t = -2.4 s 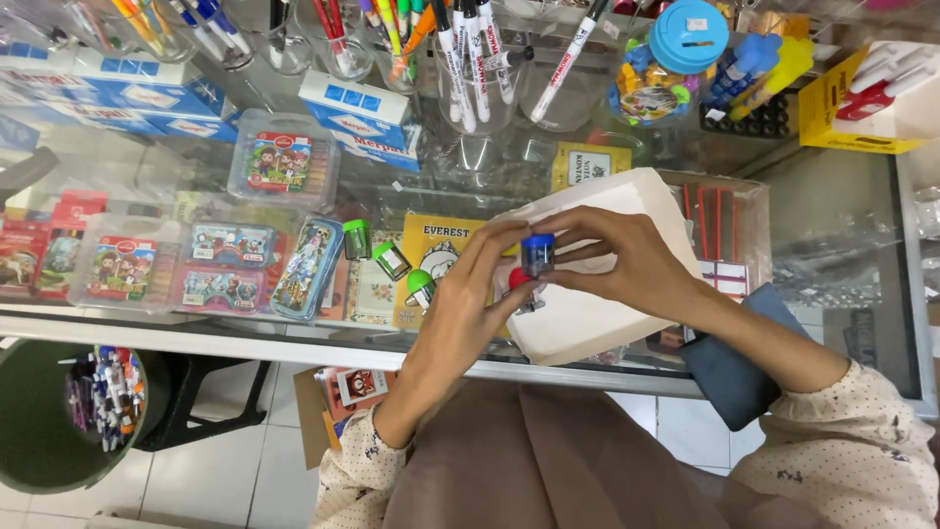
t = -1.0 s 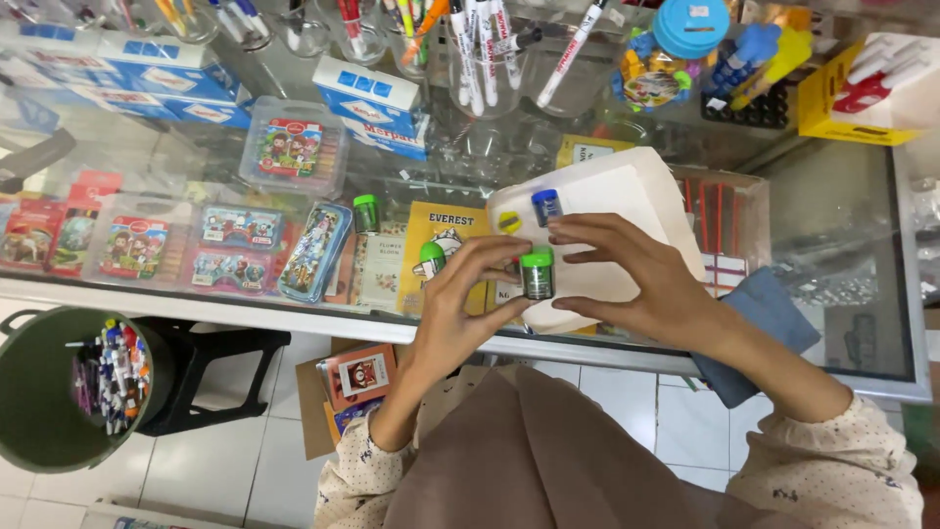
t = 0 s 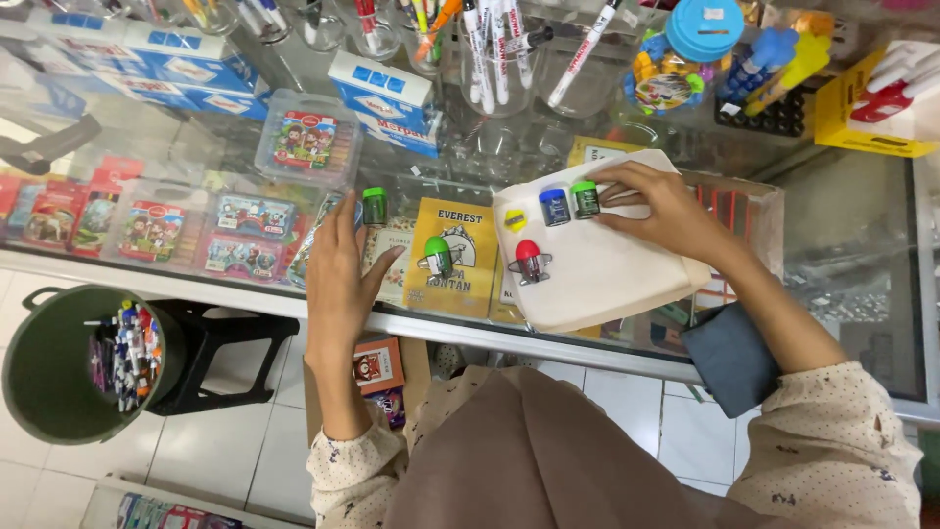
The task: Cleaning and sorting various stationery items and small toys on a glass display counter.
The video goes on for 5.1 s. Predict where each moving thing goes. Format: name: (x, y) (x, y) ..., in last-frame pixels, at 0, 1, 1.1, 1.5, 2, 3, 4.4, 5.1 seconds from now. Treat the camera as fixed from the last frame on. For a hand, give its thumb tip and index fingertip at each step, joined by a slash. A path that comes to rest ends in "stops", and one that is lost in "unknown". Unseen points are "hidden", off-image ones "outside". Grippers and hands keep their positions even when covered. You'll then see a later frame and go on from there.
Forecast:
green-capped pencil sharpener: (374, 206) (570, 280) (577, 287) (581, 287) (586, 292) (586, 294) (606, 313) (614, 315)
left hand: (391, 247)/(344, 194) (553, 309)/(545, 248) (556, 315)/(558, 257) (563, 314)/(574, 256) (574, 318)/(577, 268) (564, 317)/(572, 268) (563, 329)/(587, 284) (587, 325)/(601, 297)
right hand: (599, 223)/(592, 180) (586, 338)/(574, 256) (586, 327)/(581, 260) (581, 318)/(585, 268) (608, 322)/(605, 247) (611, 320)/(603, 270) (626, 335)/(619, 292) (644, 331)/(621, 296)

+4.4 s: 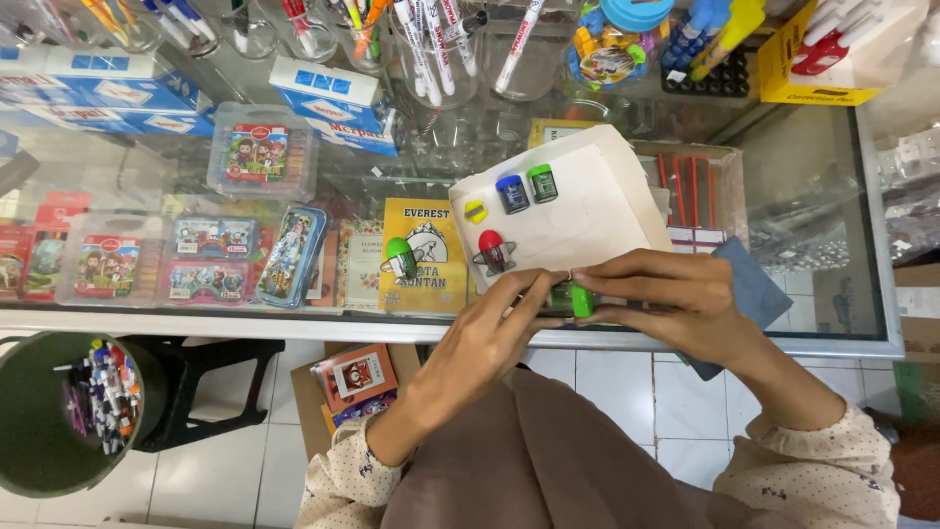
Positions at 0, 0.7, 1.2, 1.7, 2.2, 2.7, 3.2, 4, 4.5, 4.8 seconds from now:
green-capped pencil sharpener: (570, 300) (575, 300) (575, 302) (569, 298) (578, 232) (575, 176) stops
green airplane-shaped sharpener: (399, 257) (399, 257) (399, 257) (399, 257) (399, 257) (406, 260) (407, 259) (564, 228) (538, 234) (520, 230)
left hand: (534, 319)/(550, 272) (557, 312)/(568, 282) (557, 311)/(569, 284) (556, 309)/(570, 285) (530, 288)/(515, 241) (423, 290)/(399, 230) (424, 279)/(396, 232) (518, 288)/(503, 244) (524, 295)/(504, 260) (527, 328)/(510, 259)
right hand: (596, 318)/(583, 277) (613, 313)/(585, 281) (609, 313)/(586, 277) (598, 310)/(571, 274) (581, 260)/(576, 202) (578, 200)/(571, 155) (593, 197)/(592, 141) (570, 255)/(565, 206) (537, 256)/(544, 219) (548, 260)/(556, 209)

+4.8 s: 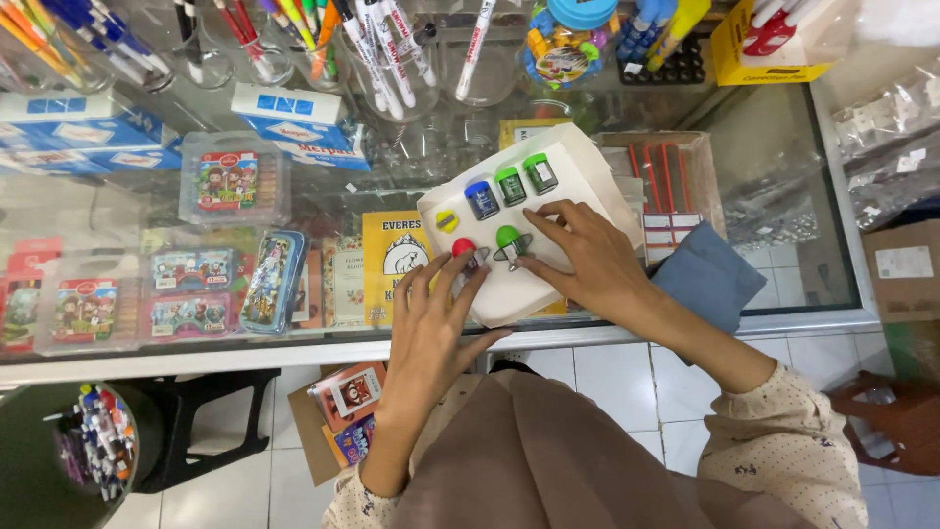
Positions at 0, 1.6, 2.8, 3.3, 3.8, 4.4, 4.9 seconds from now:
blue cleaning cloth: (705, 282) hidden (162, 306) hidden hidden hidden hidden
left hand: (506, 334)/(483, 267) (399, 440)/(360, 410) outside outside outside (213, 485)/(192, 470) (240, 464)/(236, 438)

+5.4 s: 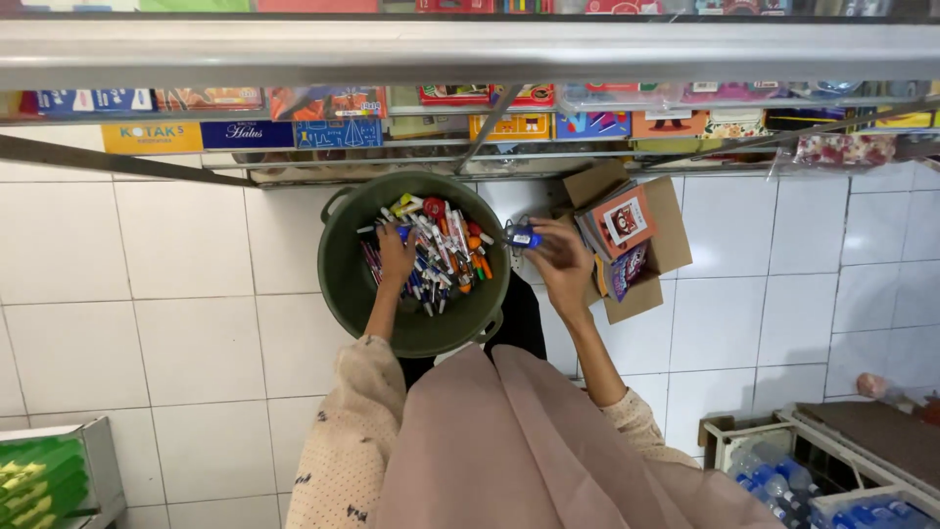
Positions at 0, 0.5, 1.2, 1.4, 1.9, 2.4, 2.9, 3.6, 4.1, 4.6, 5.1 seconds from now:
blue airplane-shaped sharpener: (521, 237) (514, 240) (518, 275) (502, 281) (421, 262) (328, 329) (297, 361) (299, 302) (362, 276) (393, 259) (393, 257)
blue airplane-shaped sharpener: (404, 234) (457, 273) (465, 301) (460, 298) (417, 289) (334, 353) (307, 385) (291, 336) (328, 305) (358, 288) (358, 284)
black barcode scanner: hidden hidden outside outside outside outside outside (288, 292) (438, 342) (460, 330) (414, 362)
left hand: (417, 233)/(400, 224) (463, 242)/(466, 246) (494, 293)/(500, 258) (479, 291)/(486, 253) (399, 292)/(424, 245) (312, 372)/(327, 308) (281, 406)/(292, 340) (277, 359)/(281, 269) (359, 329)/(349, 247) (392, 312)/(384, 231) (394, 307)/(383, 229)
right hand: (525, 252)/(536, 230) (522, 253)/(527, 228) (528, 277)/(532, 254) (513, 283)/(510, 255) (449, 237)/(424, 192) outside outside (383, 254)/(358, 227) (499, 280)/(488, 264) (515, 277)/(507, 257) (488, 270)/(481, 244)

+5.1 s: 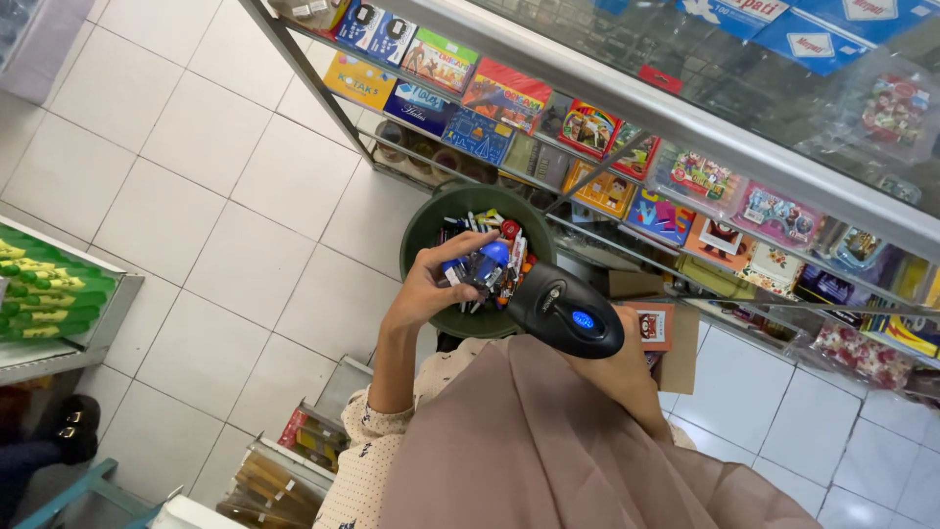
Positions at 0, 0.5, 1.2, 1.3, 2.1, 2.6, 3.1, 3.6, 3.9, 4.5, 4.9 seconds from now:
blue airplane-shaped sharpener: (492, 263) (429, 295) (442, 342) (451, 339) (490, 338) (486, 330) (489, 329) (487, 328) (489, 323) (502, 335) (493, 338)
blue airplane-shaped sharpener: (455, 270) (413, 309) hidden hidden hidden hidden hidden hidden hidden hidden hidden
black barcode scanner: (567, 312) (520, 260) (463, 295) (467, 293) (533, 289) stops
orange airplane-shaped sharpener: hidden hidden (544, 269) (544, 269) (544, 269) (522, 304) (509, 304) (506, 310) (508, 305) (509, 306) (495, 306)
orange airplane-shaped sharpener: hidden hidden hidden hidden (562, 262) (562, 262) (562, 262) (548, 281) (540, 291) (526, 310) (506, 311)
left hand: (477, 301)/(494, 238) (419, 312)/(425, 271) (445, 344)/(445, 329) (455, 340)/(456, 326) (494, 327)/(502, 327) (492, 323)/(503, 310) (510, 323)/(508, 315) (509, 326)/(506, 322) (509, 317)/(509, 317) (508, 315)/(517, 303) (495, 315)/(503, 309)
right hand: (558, 312)/(561, 289) (530, 291)/(541, 279) (471, 337)/(477, 317) (476, 335)/(481, 311) (529, 318)/(525, 308) (514, 312)/(521, 300) (518, 315)/(511, 295) (558, 301)/(556, 279) (561, 296)/(554, 279) (515, 317)/(519, 301) (538, 297)/(527, 295)

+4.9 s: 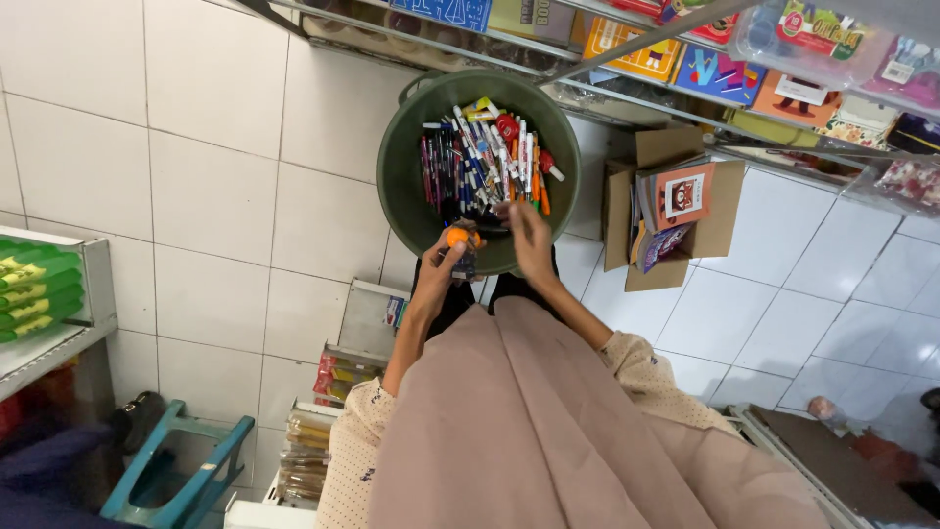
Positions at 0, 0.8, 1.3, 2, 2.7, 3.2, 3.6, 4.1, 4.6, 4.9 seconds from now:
blue airplane-shaped sharpener: (464, 266) (415, 290) (416, 289) (402, 283) (445, 215) (469, 207) (446, 209) (397, 205) (480, 179) (605, 210)
orange airplane-shaped sharpener: (457, 238) (396, 266) (397, 265) (381, 262) (437, 183) (460, 179) (434, 183) (377, 177) (474, 147) (626, 174)
orange airplane-shaped sharpener: (473, 235) (416, 260) (418, 259) (404, 254) (458, 185) (484, 179) (461, 181) (406, 175) (500, 151) (640, 186)
pile of pens and markers: (486, 160) (482, 167) (482, 175) (474, 184) (575, 241) stops
left hand: (461, 241)/(472, 228) (398, 270)/(410, 252) (399, 268)/(414, 263) (384, 261)/(400, 246) (427, 184)/(443, 184) (446, 180)/(465, 162) (423, 180)/(442, 162) (365, 173)/(386, 157) (460, 146)/(485, 139) (597, 173)/(611, 182)
right hand: (510, 209)/(498, 206) (468, 191)/(494, 164) (464, 239)/(457, 205) (490, 180)/(499, 136) (550, 243)/(568, 221) (611, 312)/(615, 309) (594, 296)/(595, 287) (584, 314)/(586, 308) (591, 303)/(593, 295) (672, 254)/(671, 230)

